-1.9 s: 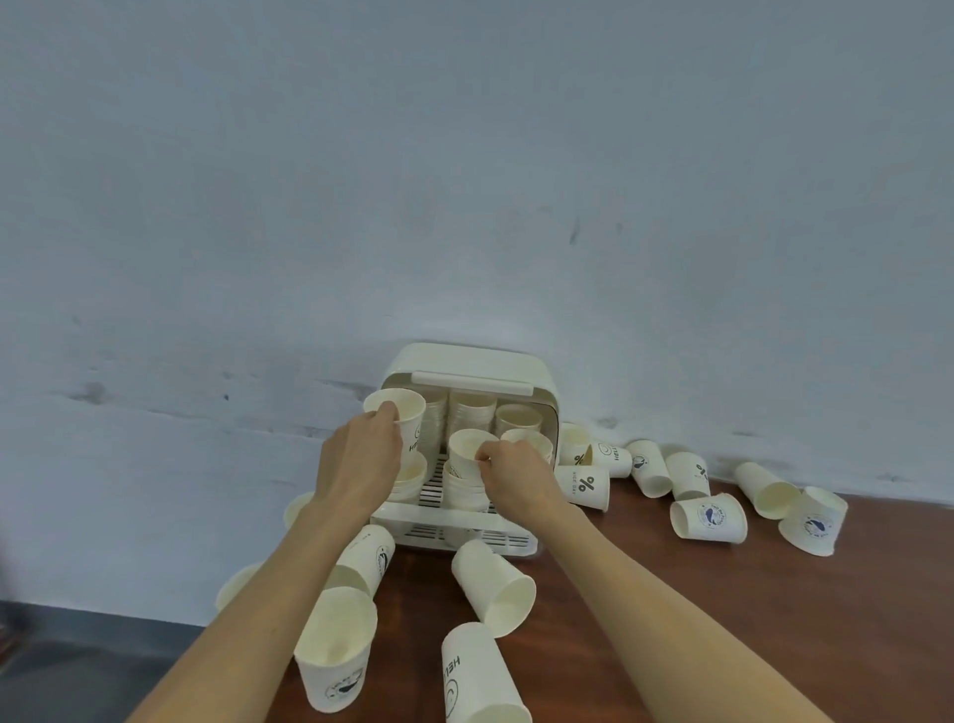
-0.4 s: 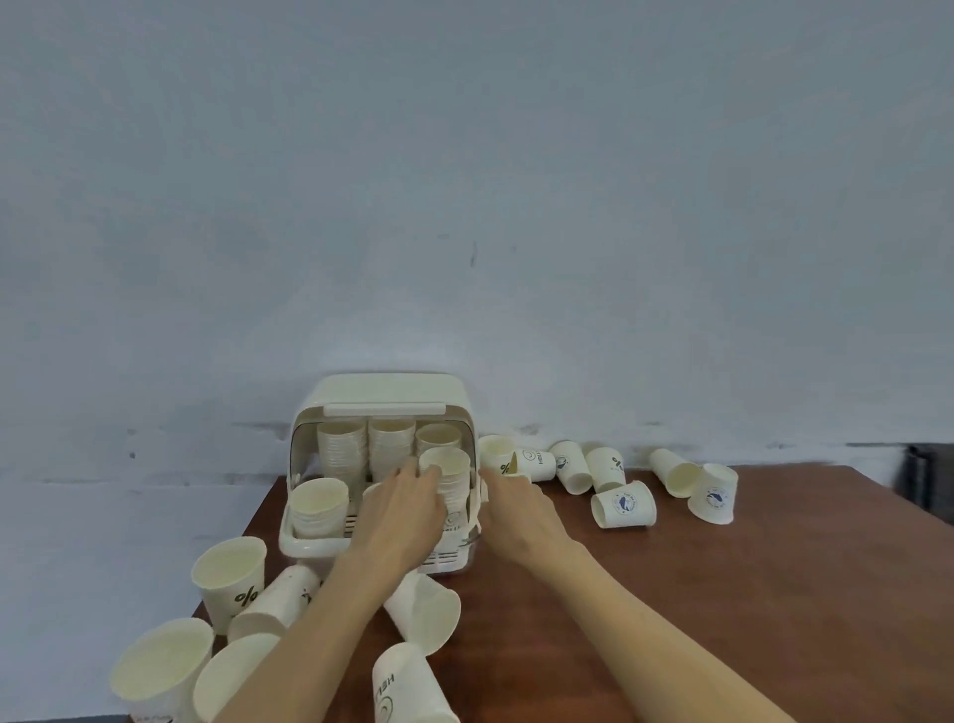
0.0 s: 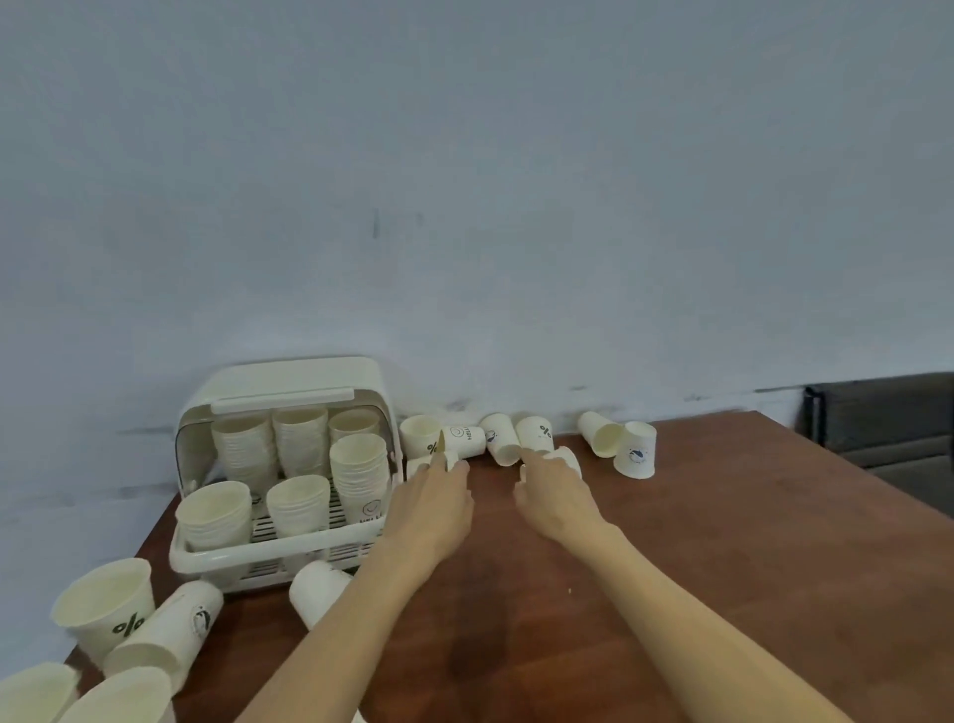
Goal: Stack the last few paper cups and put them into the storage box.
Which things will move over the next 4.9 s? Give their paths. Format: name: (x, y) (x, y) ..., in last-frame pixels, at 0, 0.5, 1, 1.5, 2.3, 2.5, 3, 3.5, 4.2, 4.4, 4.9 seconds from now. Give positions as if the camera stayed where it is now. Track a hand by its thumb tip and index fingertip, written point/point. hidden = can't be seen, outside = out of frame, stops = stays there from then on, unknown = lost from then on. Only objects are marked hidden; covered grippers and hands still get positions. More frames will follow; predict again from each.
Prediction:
paper cup with blue logo: (565, 461) (565, 461) (541, 463) (552, 449) (503, 442) (456, 446) (246, 437) (212, 466) (235, 498) (233, 501) (228, 504)
white paper cup: (601, 434) (601, 434) (604, 429) (593, 429) (531, 420) (489, 414) (335, 428) (293, 467) (294, 491) (288, 492) (297, 490)
left hand: (467, 481)/(464, 464) (573, 502)/(571, 487) (568, 472)/(577, 458) (548, 493)/(556, 474) (497, 446)/(490, 437) (449, 449)/(439, 442) (227, 459)/(233, 458) (185, 482)/(190, 489) (203, 513)/(211, 511) (206, 517)/(207, 506) (374, 497)/(374, 479)
right hand: (527, 475)/(519, 457) (624, 504)/(625, 472) (598, 455)/(596, 456) (599, 450)/(596, 447) (535, 451)/(537, 446) (499, 447)/(496, 443) (368, 459)/(353, 451) (328, 491)/(313, 475) (317, 509)/(312, 498) (325, 512)/(313, 489) (445, 514)/(439, 478)

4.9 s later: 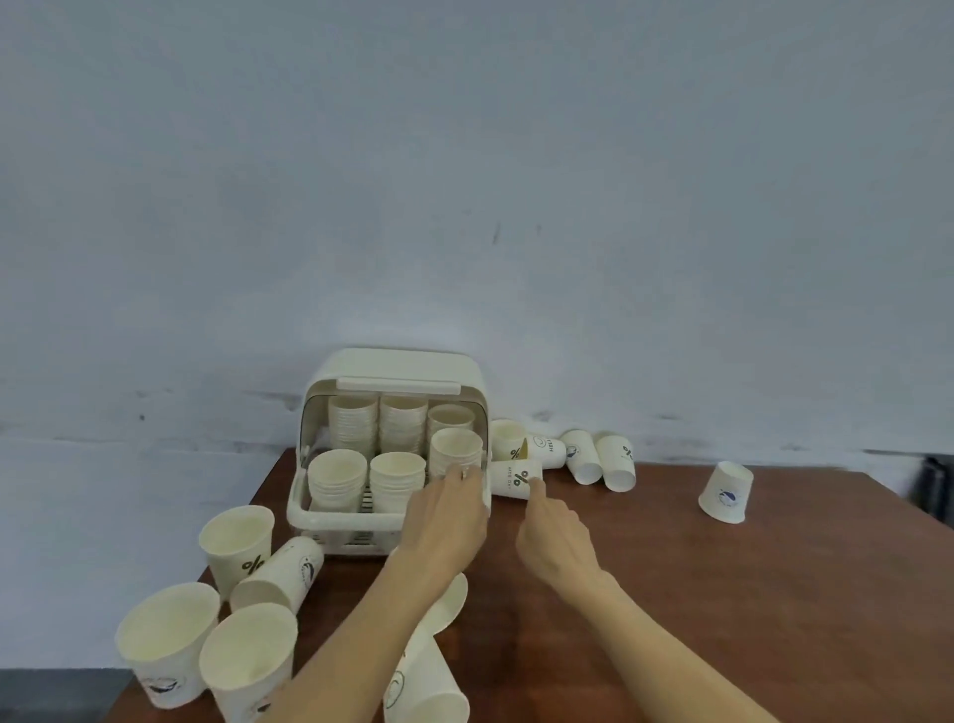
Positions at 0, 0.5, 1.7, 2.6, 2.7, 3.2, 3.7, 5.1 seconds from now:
paper cup with percent sign: (516, 479) (516, 479) (533, 450) (363, 423) (350, 428) (348, 452) (351, 461) (335, 466)
paper cup with percent sign: (507, 440) (507, 440) (510, 429) (497, 367) (470, 374) (402, 441) (394, 455) (401, 466)
left hand: (478, 489)/(477, 473) (536, 510)/(546, 486) (523, 440)/(518, 437) (347, 414)/(347, 417) (334, 423)/(332, 430) (321, 458)/(328, 456) (330, 469)/(337, 460) (629, 538)/(620, 520)
right hand: (539, 518)/(533, 483) (591, 548)/(591, 505) (528, 456)/(536, 462) (500, 393)/(502, 395) (473, 402)/(474, 402) (412, 453)/(413, 455) (420, 470)/(411, 468) (651, 537)/(648, 500)

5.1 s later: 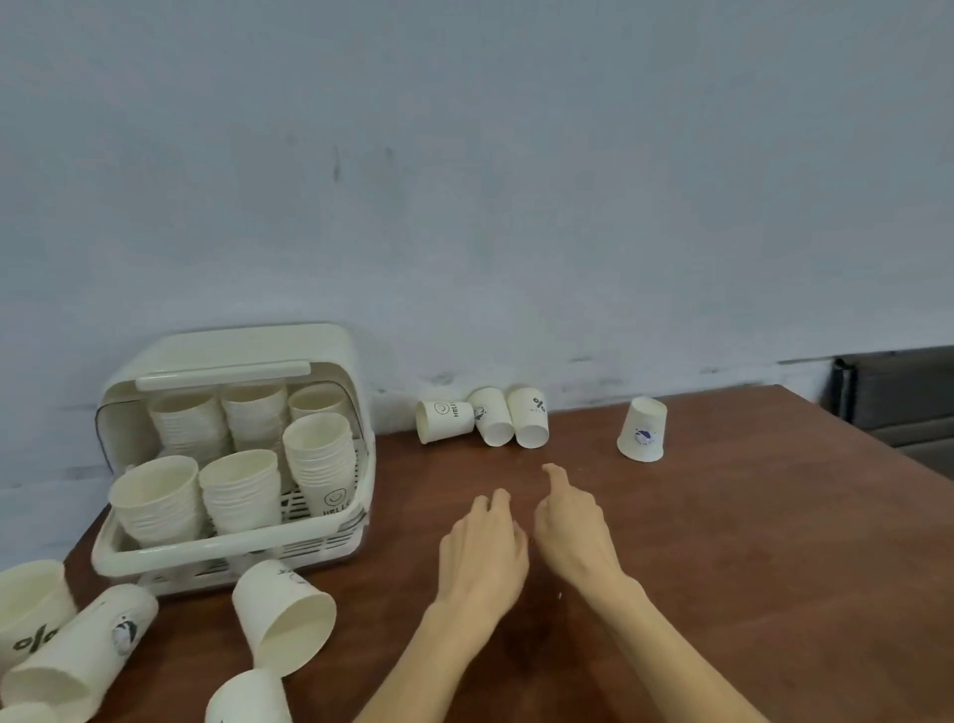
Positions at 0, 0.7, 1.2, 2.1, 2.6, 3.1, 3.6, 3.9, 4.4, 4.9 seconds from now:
paper cup with blue logo: (492, 416) (501, 416) (495, 432) (485, 417) (328, 413) (143, 408) (137, 435) (136, 459) (155, 478) (158, 485)
paper cup with percent sign: (528, 416) (521, 410) (527, 418) (530, 388) (411, 388) (237, 370) (233, 427) (242, 455) (233, 471) (241, 471)
left hand: (519, 511)/(512, 490) (486, 401)/(485, 394) (492, 404)/(490, 405) (476, 390)/(477, 395) (312, 398)/(317, 409) (122, 422)/(142, 431) (110, 451)/(130, 464) (106, 462)/(123, 464) (139, 502)/(156, 497) (277, 506)/(284, 509)
right hand: (550, 502)/(548, 459) (531, 407)/(533, 376) (522, 427)/(531, 385) (547, 371)/(541, 373) (414, 388)/(419, 398) (243, 390)/(233, 392) (260, 449)/(244, 445) (271, 468)/(259, 467) (257, 505)/(246, 479) (376, 497)/(371, 438)

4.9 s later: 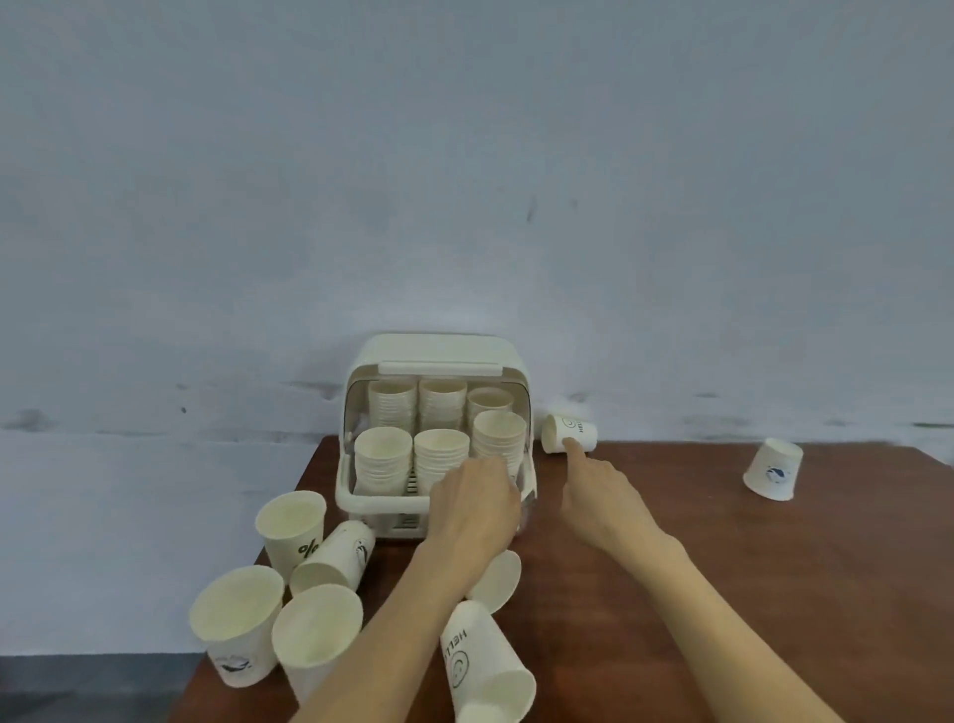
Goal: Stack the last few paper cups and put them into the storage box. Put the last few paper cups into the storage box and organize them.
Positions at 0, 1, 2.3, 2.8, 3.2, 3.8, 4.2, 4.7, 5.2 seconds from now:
paper cup with HELLO smiley: (569, 434) (579, 430) (683, 479) (675, 489) (574, 491) (377, 400) (387, 427) (388, 440) (388, 446)
paper cup with blue logo: (774, 468) (778, 462) (735, 492) (697, 483) (601, 467) (454, 399) (438, 437) (439, 445) (444, 444)
left hand: (505, 474)/(504, 478) (591, 447)/(560, 425) (666, 472)/(667, 464) (661, 467)/(658, 464) (554, 468)/(554, 474) (360, 413)/(371, 423) (372, 422)/(386, 434) (367, 459)/(374, 459) (376, 486)/(381, 461)
right hand: (575, 481)/(566, 433) (764, 475)/(787, 441) (752, 472)/(764, 478) (723, 475)/(709, 475) (622, 461)/(615, 468) (473, 404)/(470, 422) (457, 438)/(452, 445) (448, 482)/(443, 452) (453, 488)/(454, 413)

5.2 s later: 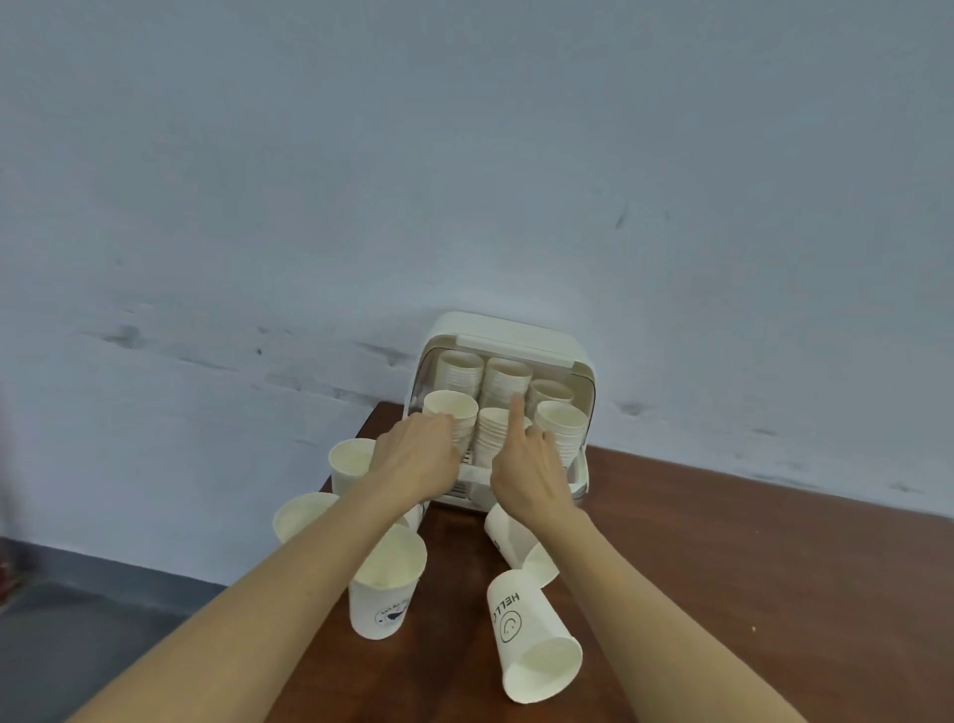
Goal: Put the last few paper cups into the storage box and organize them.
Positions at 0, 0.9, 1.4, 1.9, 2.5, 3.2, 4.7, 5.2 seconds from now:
paper cup with blue logo: (386, 583) (384, 559) (410, 579) (469, 528) (456, 397) (447, 357) (449, 410) (449, 410)
paper cup with HELLO smiley: (532, 635) (532, 635) (539, 645) (551, 560) (526, 383) (511, 392) (504, 422) (504, 422)
left hand: (441, 444)/(446, 424) (399, 588)/(390, 598) (420, 598)/(412, 603) (474, 540)/(467, 553) (458, 397)/(458, 400) (443, 362)/(452, 368) (404, 503)/(416, 487) (317, 554)/(317, 559)
right hand: (511, 462)/(523, 391) (537, 658)/(544, 648) (513, 679)/(517, 676) (561, 580)/(555, 549) (542, 396)/(530, 386) (529, 396)/(514, 385) (506, 527)/(503, 495) (511, 592)/(532, 600)

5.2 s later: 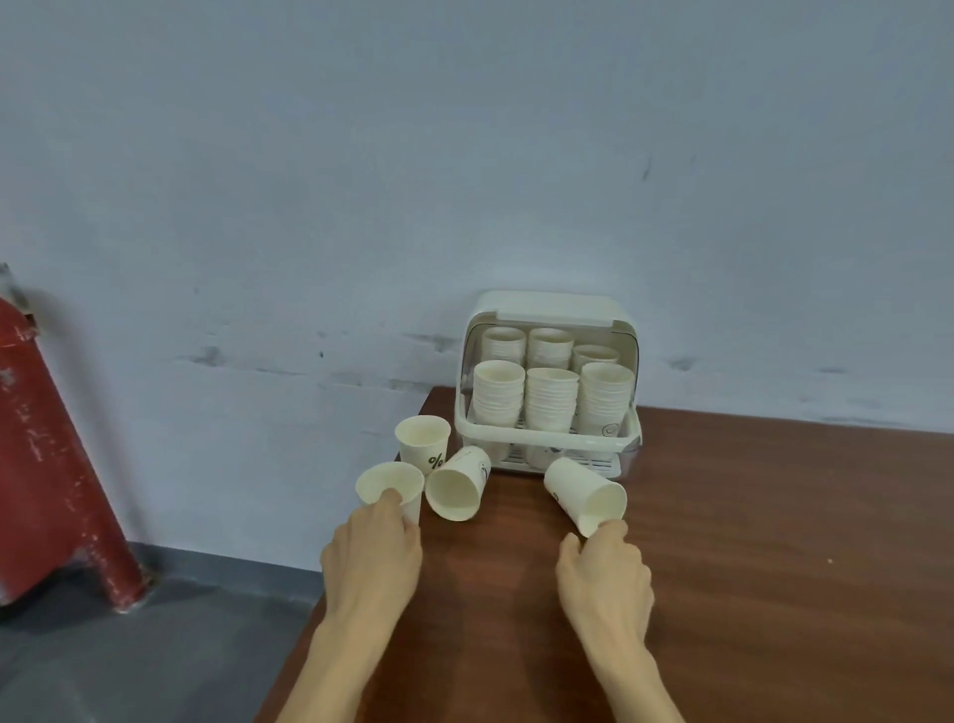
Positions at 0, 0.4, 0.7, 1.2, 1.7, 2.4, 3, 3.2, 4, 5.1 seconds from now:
paper cup with blue logo: (391, 492) (422, 494) (459, 483) (493, 462) (523, 447) (515, 327) (503, 346) (505, 355) (496, 371) (496, 371)
white paper cup with black print: (584, 495) (587, 492) (586, 488) (592, 472) (551, 343) (547, 380) stops
left hand: (400, 506)/(402, 512) (424, 501)/(423, 516) (463, 494)/(463, 500) (498, 475)/(501, 469) (521, 457)/(522, 464) (503, 337)/(509, 337) (494, 358)/(501, 356) (490, 372)/(502, 363) (450, 416)/(453, 419) (410, 450)/(413, 438)
right hand: (577, 531)/(598, 539) (574, 518)/(580, 522) (586, 512)/(584, 514) (620, 466)/(618, 454) (576, 346)/(565, 347) (570, 379)/(561, 397) (587, 398)/(562, 375) (587, 403)/(564, 371) (545, 447)/(520, 402) (503, 512)/(485, 497)

